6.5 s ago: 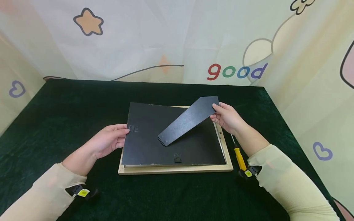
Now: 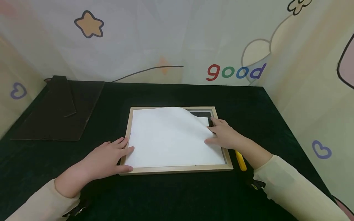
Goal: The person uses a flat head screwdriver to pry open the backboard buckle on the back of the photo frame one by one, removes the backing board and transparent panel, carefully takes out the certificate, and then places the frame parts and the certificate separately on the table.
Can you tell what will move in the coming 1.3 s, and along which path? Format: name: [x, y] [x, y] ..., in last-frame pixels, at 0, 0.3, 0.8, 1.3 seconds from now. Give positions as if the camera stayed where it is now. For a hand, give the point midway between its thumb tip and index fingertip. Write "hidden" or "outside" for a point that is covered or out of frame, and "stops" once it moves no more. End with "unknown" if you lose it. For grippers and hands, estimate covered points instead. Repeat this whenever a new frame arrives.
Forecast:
red-bordered paper certificate: [173, 137] [175, 134] [176, 136] [172, 126]
right hand: [206, 133] [211, 124] [214, 129] [222, 120]

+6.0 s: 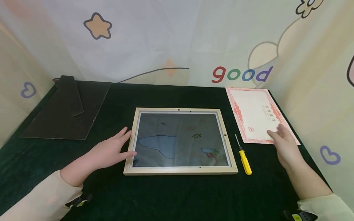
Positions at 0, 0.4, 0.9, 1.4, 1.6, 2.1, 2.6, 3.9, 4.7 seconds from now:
transparent panel: [180, 138] [180, 138] [180, 139] [179, 143] [179, 144] [178, 144] [178, 144] [178, 127] [179, 112]
wooden photo frame: [180, 139] [180, 139] [180, 139] [179, 143] [178, 144] [178, 145] [178, 148] stops
left hand: [140, 141] [139, 139] [139, 140] [137, 137] [135, 137] [136, 135] [140, 140] [140, 129] [145, 117]
right hand: [263, 124] [227, 136] [224, 140] [225, 147] [225, 147] [225, 150] [224, 151] [224, 138] [221, 124]

